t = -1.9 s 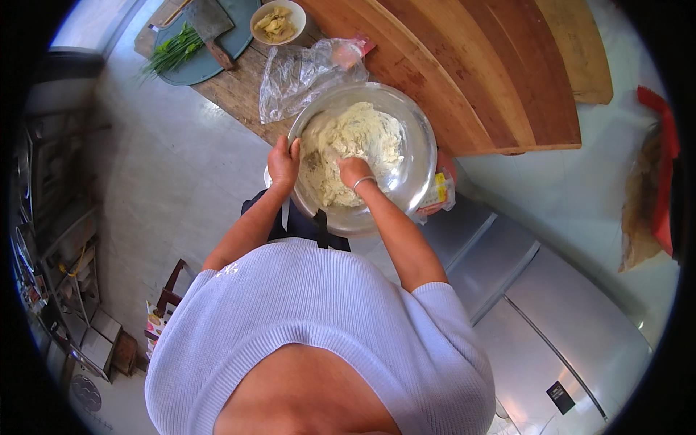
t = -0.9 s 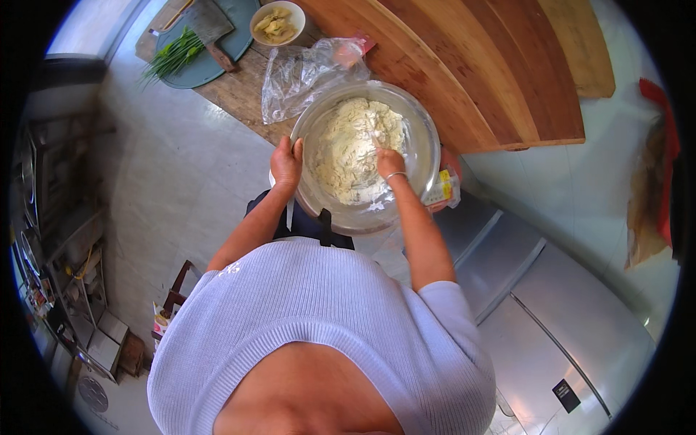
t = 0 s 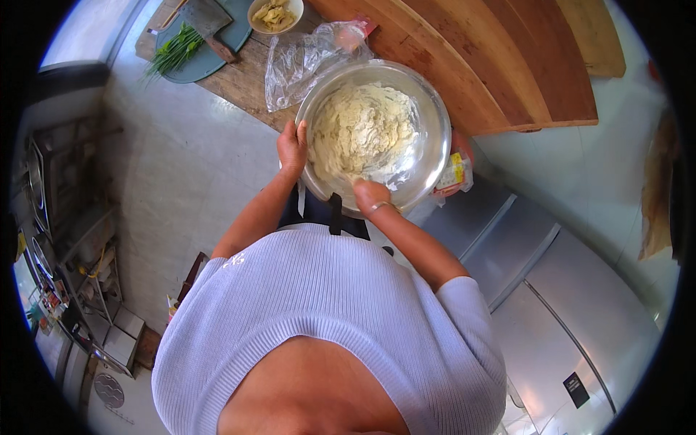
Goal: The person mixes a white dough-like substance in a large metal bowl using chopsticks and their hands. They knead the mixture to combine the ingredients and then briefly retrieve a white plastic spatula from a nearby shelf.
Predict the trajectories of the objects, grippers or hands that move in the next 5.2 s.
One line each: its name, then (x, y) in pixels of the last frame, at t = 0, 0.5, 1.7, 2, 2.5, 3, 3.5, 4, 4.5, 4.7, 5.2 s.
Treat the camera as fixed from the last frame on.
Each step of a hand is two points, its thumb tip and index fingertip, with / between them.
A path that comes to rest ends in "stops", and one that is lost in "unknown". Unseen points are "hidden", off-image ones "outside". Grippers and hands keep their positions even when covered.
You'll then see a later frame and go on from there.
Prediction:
white dough: (361, 130) (367, 122) (360, 129) (364, 120) (364, 125) (367, 130) (358, 122) (375, 127) (366, 120) (377, 124) (368, 122)
wooden chopstick: (348, 177) hidden (342, 180) (332, 135) (347, 168) (424, 149) (368, 130) (381, 188) (387, 114) (416, 145) (368, 138)
wooden chopstick: (350, 176) hidden (344, 179) (334, 134) (349, 166) (426, 148) (370, 129) (384, 187) (389, 113) (418, 145) (370, 138)
right hand: (363, 189)/(363, 190) (342, 150)/(340, 150) (358, 192)/(357, 193) (355, 147)/(355, 151) (361, 178)/(361, 180) (425, 160)/(426, 163) (369, 135)/(373, 144) (387, 193)/(390, 197) (391, 122)/(398, 129) (416, 154)/(420, 159) (370, 146)/(374, 151)

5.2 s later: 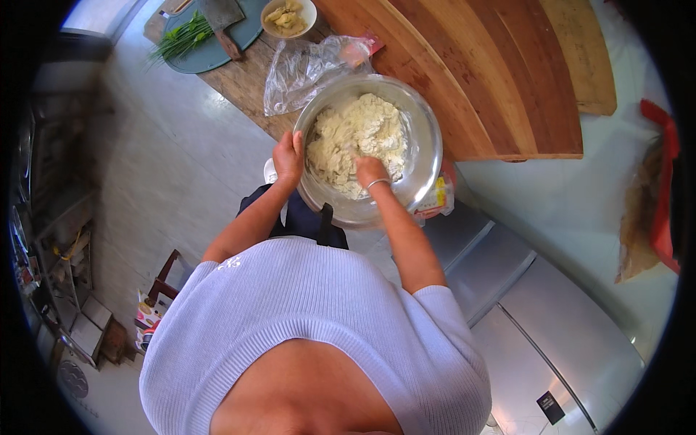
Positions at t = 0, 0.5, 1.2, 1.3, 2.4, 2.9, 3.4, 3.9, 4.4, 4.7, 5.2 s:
wooden chopstick: (357, 153) (371, 155) (392, 134) (405, 144) (395, 180) (336, 160) (393, 131) (380, 194) (354, 151) (412, 149) (336, 193)
wooden chopstick: (359, 153) (373, 154) (394, 133) (408, 144) (398, 180) (338, 159) (395, 129) (382, 193) (356, 151) (414, 150) (339, 192)
right hand: (358, 162)/(361, 166) (372, 157)/(376, 165) (398, 146)/(400, 151) (411, 155)/(413, 160) (393, 189)/(396, 197) (336, 161)/(334, 170) (400, 137)/(406, 146) (387, 202)/(388, 204) (352, 152)/(352, 166) (414, 159)/(415, 163) (341, 198)/(346, 204)

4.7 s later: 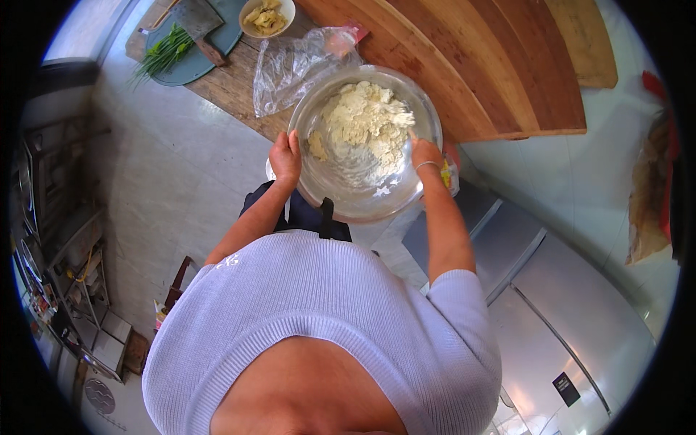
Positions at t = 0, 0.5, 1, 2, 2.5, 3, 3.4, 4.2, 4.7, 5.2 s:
white dough: (368, 122) (363, 120) (359, 119) (351, 127) (349, 133) (344, 138) (346, 134) (354, 125) (359, 135) (358, 134)
wooden chopstick: (411, 135) (338, 186) (394, 128) (380, 149) (400, 139) (371, 157) (392, 187) (404, 140) (357, 206) (391, 189)
wooden chopstick: (413, 135) (341, 185) (396, 127) (382, 149) (402, 138) (373, 156) (395, 186) (406, 140) (360, 205) (393, 187)
right hand: (414, 145)/(416, 149) (343, 191)/(349, 196) (399, 131)/(400, 136) (381, 148)/(384, 156) (399, 148)/(404, 154) (374, 165)/(376, 169) (397, 189)/(400, 194) (403, 146)/(406, 155) (371, 214)/(375, 215) (404, 194)/(406, 193)

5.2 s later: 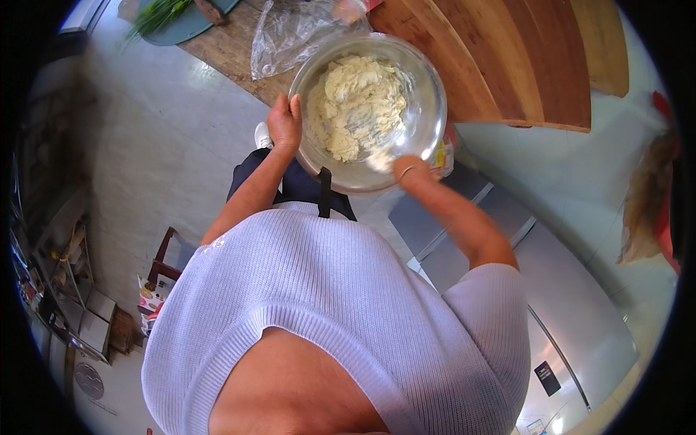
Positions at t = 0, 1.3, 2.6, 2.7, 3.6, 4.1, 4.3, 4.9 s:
white dough: (359, 103) (350, 104) (342, 95) stops
wooden chopstick: (388, 162) (360, 138) (326, 137) (326, 136) (332, 123) (334, 122) (325, 120) (323, 111)
wooden chopstick: (390, 161) (362, 137) (328, 137) (328, 136) (335, 121) (354, 130) (340, 137) (354, 114)
left hand: (297, 96)/(288, 108) (297, 96)/(288, 109) (296, 96)/(287, 108) (296, 96)/(287, 108) (337, 142)/(331, 154) (317, 138)/(316, 142) (317, 129)/(316, 136) (299, 133)/(290, 134)
right hand: (401, 169)/(403, 168) (361, 142)/(365, 147) (323, 131)/(322, 145) (322, 124)/(320, 139) (332, 115)/(320, 127) (348, 139)/(345, 148) (337, 148)/(336, 154) (349, 121)/(347, 129)

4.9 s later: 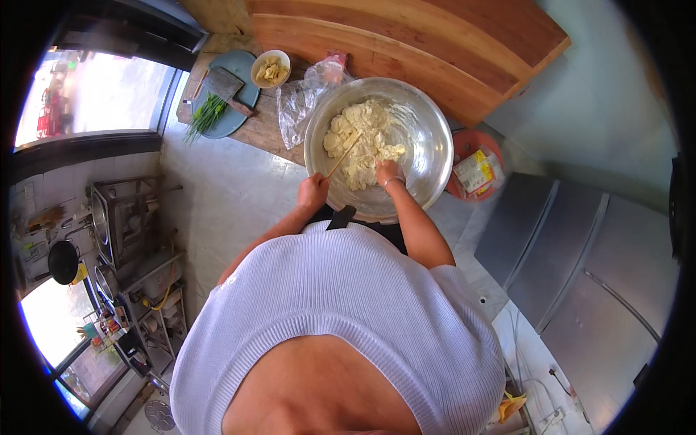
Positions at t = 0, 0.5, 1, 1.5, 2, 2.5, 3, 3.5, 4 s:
wooden chopstick: (343, 158) (338, 165) (336, 171) (331, 173) (336, 167) (345, 157) (355, 159) (351, 160) (345, 166)
wooden chopstick: (380, 156) (366, 169) (358, 170) (355, 174) (374, 165) (370, 172) (358, 164) (378, 164) (365, 172)
left hand: (328, 180)/(322, 183) (332, 180)/(328, 184) (331, 181)/(329, 187) (328, 182)/(322, 186) (325, 180)/(318, 181) (336, 184)/(335, 183) (351, 192)/(350, 184) (345, 177)/(349, 181) (339, 179)/(336, 179)
right hand: (375, 162)/(380, 171) (374, 179)/(381, 187) (369, 181)/(373, 186) (367, 182)/(372, 188) (374, 171)/(380, 178) (366, 162)/(363, 166) (351, 161)/(355, 168) (381, 170)/(384, 172) (373, 180)/(379, 184)

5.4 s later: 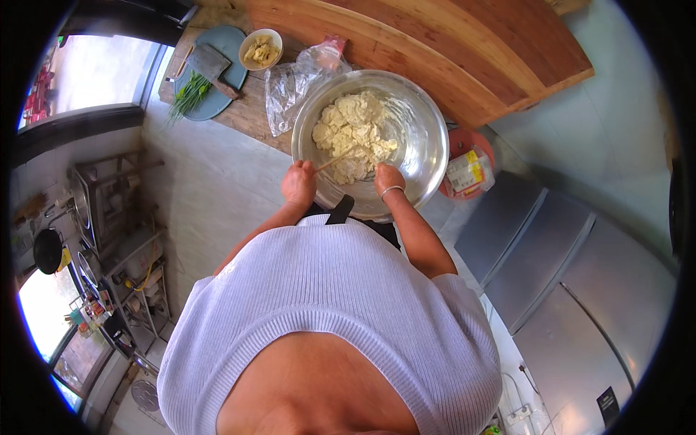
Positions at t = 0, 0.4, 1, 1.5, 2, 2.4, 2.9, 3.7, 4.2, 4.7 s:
wooden chopstick: (332, 161) (331, 154) (341, 155) (345, 154) (337, 150) (341, 152) (349, 154) (340, 132) (343, 128) (328, 153)
wooden chopstick: (374, 161) (377, 182) (353, 159) (361, 160) (360, 171) (363, 170) (360, 174) (364, 125) (369, 144) (378, 143)
left hand: (313, 173)/(309, 172) (313, 175)/(308, 174) (330, 181)/(325, 179) (336, 175)/(333, 175) (333, 166)/(336, 173) (339, 172)/(343, 178) (343, 173)/(348, 179) (335, 145)/(344, 152) (337, 154)/(333, 157) (326, 182)/(325, 189)
right hand: (376, 167)/(379, 172) (374, 176)/(368, 181) (351, 146)/(350, 153) (361, 149)/(358, 151) (359, 159)/(353, 158) (364, 157)/(359, 158) (357, 157)/(357, 160) (372, 136)/(373, 134) (377, 159)/(378, 160) (378, 153)/(378, 155)

